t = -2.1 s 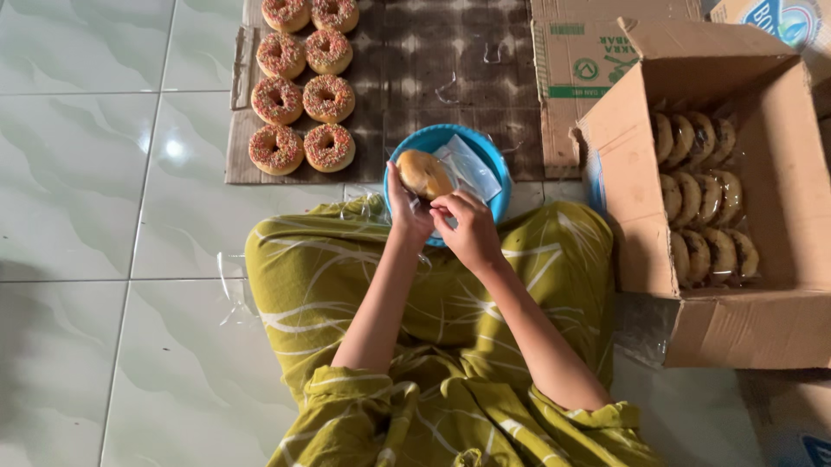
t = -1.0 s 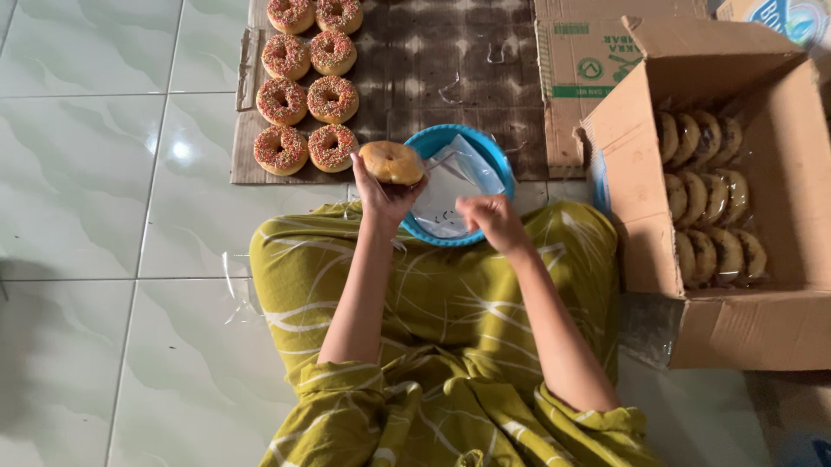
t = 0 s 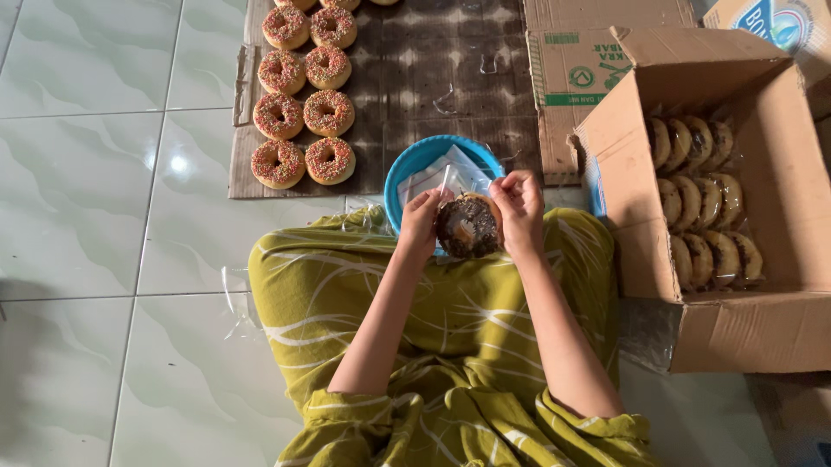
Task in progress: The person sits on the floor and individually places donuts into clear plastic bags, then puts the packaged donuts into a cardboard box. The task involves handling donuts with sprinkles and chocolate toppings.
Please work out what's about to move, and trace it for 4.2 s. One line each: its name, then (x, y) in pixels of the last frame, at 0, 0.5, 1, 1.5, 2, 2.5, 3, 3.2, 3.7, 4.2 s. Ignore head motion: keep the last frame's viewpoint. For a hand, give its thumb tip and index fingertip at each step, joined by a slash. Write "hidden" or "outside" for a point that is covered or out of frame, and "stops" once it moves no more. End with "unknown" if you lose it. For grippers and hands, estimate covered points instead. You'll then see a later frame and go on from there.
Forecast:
chocolate donut in clear bag: (467, 226) (444, 210) (444, 199) (467, 210) (467, 219) (439, 190) (783, 95) (756, 102) (747, 94) (751, 103)
left hand: (437, 191)/(446, 193) (407, 167)/(411, 172) (405, 166)/(405, 164) (423, 171)/(418, 186) (429, 177)/(453, 177) (387, 183)/(406, 174) (458, 226)/(435, 178) (465, 224)/(442, 176) (466, 223)/(440, 177) (458, 199)/(433, 164)
right hand: (493, 188)/(500, 188) (480, 196)/(481, 191) (478, 194)/(474, 181) (508, 177)/(505, 183) (517, 172)/(514, 186) (439, 201)/(436, 193) (757, 107)/(797, 101) (753, 110)/(796, 91) (743, 101)/(769, 71) (532, 130)/(533, 105)

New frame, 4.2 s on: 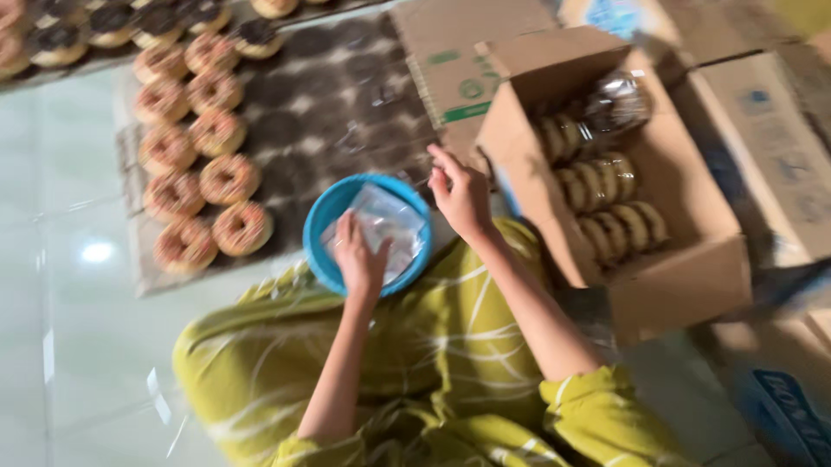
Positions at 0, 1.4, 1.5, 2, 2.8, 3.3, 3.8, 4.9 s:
chocolate-topped donut: (257, 38) (257, 38) (257, 38) (257, 38) (257, 38) (257, 38) (257, 38) (277, 67)
clear plastic bag: (383, 231) (388, 287) (389, 297) (328, 291) (380, 259) (319, 204) (313, 190) (306, 191)
left hand: (388, 243)/(355, 216) (367, 234)/(362, 247) (364, 231)/(365, 249) (355, 261)/(374, 254) (317, 241)/(348, 226) (280, 187)/(296, 184) (271, 169)/(291, 164) (265, 174)/(286, 164)
right hand: (437, 171)/(432, 148) (387, 244)/(379, 244) (389, 237)/(382, 244) (379, 260)/(341, 271) (368, 271)/(352, 235) (347, 259)/(343, 257) (364, 130)/(360, 111) (293, 102)/(316, 47)

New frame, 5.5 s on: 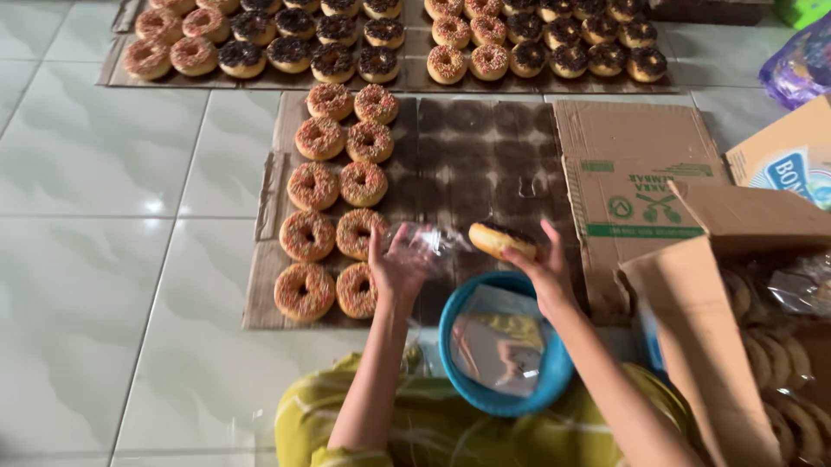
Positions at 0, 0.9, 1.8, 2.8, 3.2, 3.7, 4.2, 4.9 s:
chocolate-topped donut: (503, 240) (536, 398) (476, 357) (495, 385) (488, 380) (453, 352) (495, 387) (411, 336)
clear plastic bag: (426, 246) (490, 336) (461, 323) (467, 346) (460, 341) (435, 326) (464, 342) (399, 309)
left hand: (369, 232)/(406, 222) (463, 324)/(474, 309) (459, 337)/(453, 312) (430, 317)/(466, 308) (414, 309)/(454, 297) (387, 321)/(425, 295) (424, 322)/(453, 302) (355, 315)/(384, 290)
right hand: (508, 254)/(539, 220) (492, 380)/(564, 337) (520, 342)/(501, 336) (503, 379)/(501, 360) (501, 394)/(501, 393) (479, 399)/(481, 386) (473, 414)/(471, 403) (530, 428)/(534, 442)

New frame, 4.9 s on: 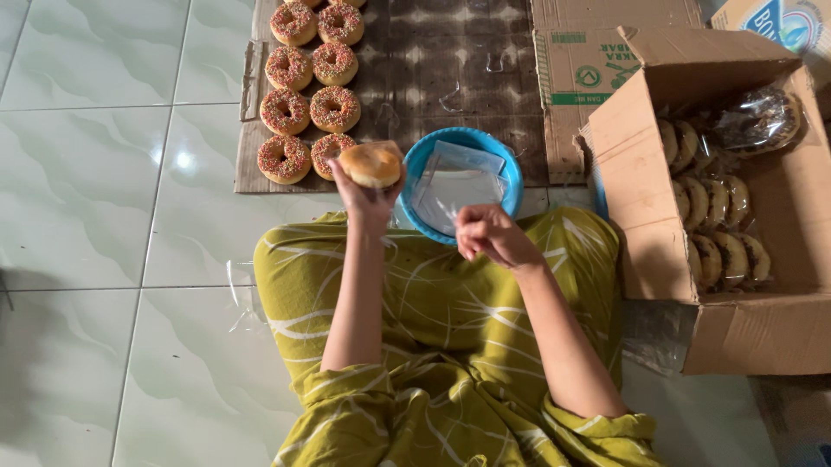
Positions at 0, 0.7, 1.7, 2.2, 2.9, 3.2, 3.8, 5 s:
chocolate-topped donut: (370, 166) (437, 188) (448, 210) (447, 207) (460, 206) (478, 217) (432, 182) (741, 101)
clear plastic bag: (371, 166) (438, 184) (449, 205) (449, 203) (462, 202) (477, 215) (433, 178) (742, 99)
left hand: (330, 165)/(360, 154) (402, 173)/(447, 175) (418, 169)/(421, 176) (412, 172)/(411, 170) (424, 180)/(422, 184) (427, 187)/(446, 179) (380, 171)/(403, 160) (436, 198)/(435, 194)
right hand: (464, 224)/(470, 240) (460, 200)/(466, 195) (486, 196)/(486, 189) (485, 194)/(478, 180) (500, 188)/(497, 190) (508, 179)/(506, 182) (490, 186)/(456, 196) (730, 98)/(767, 74)

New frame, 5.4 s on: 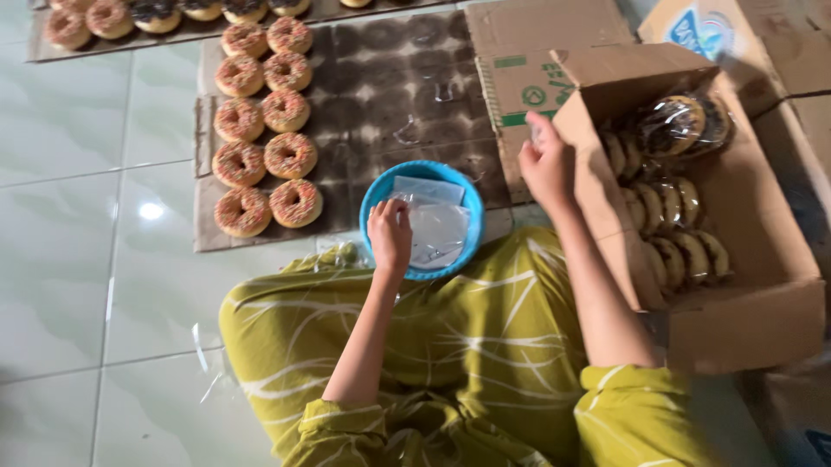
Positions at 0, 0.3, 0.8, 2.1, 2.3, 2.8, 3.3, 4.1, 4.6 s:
rainbow sprinkle donut: (296, 202) (296, 202) (296, 202) (296, 202) (296, 202) (296, 202) (296, 202) (350, 205) (402, 224)
clear plastic bag: (428, 227) (428, 213) (422, 255) (412, 219) (393, 236) (291, 233) (270, 224) (295, 207) (367, 217)
left hand: (403, 210)/(403, 208) (397, 207)/(398, 205) (410, 207)/(407, 208) (381, 211)/(405, 203) (354, 207)/(381, 193) (217, 224)/(244, 205) (225, 232)/(254, 213) (230, 223)/(267, 206) (330, 207)/(337, 176)
right hand: (530, 147)/(533, 119) (457, 189)/(458, 179) (432, 227)/(422, 213) (412, 225)/(398, 196) (369, 254)/(385, 197) (365, 227)/(357, 231) (325, 226)/(347, 198) (367, 236)/(399, 177) (411, 250)/(449, 190)

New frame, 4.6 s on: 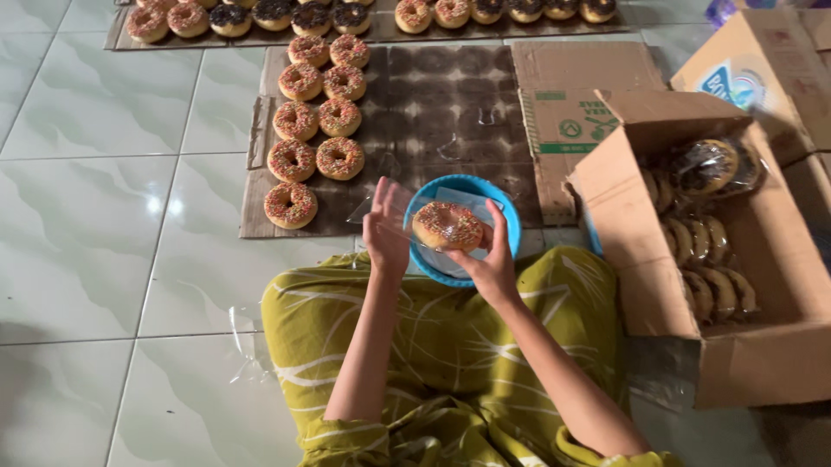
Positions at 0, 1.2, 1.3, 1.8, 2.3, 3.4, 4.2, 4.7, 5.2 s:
rainbow sprinkle donut: (447, 226) (418, 212) (424, 214) (437, 220) (433, 211) (434, 228) (451, 249) (451, 242) (457, 243)
clear plastic bag: (405, 221) (426, 218) (429, 219) (432, 224) (426, 215) (434, 226) (450, 238) stops
left hand: (374, 207)/(380, 180) (417, 220)/(420, 210) (424, 223)/(424, 210) (398, 208)/(434, 207) (389, 197)/(437, 201) (403, 215)/(435, 219) (414, 210)/(419, 218) (414, 204)/(417, 206) (422, 210)/(422, 206)
right hand: (448, 254)/(488, 202) (493, 234)/(479, 231) (492, 230)/(472, 238) (450, 256)/(442, 255) (433, 272)/(432, 265) (451, 234)/(456, 232) (482, 229)/(477, 223) (483, 234)/(475, 220) (489, 230)/(482, 220)

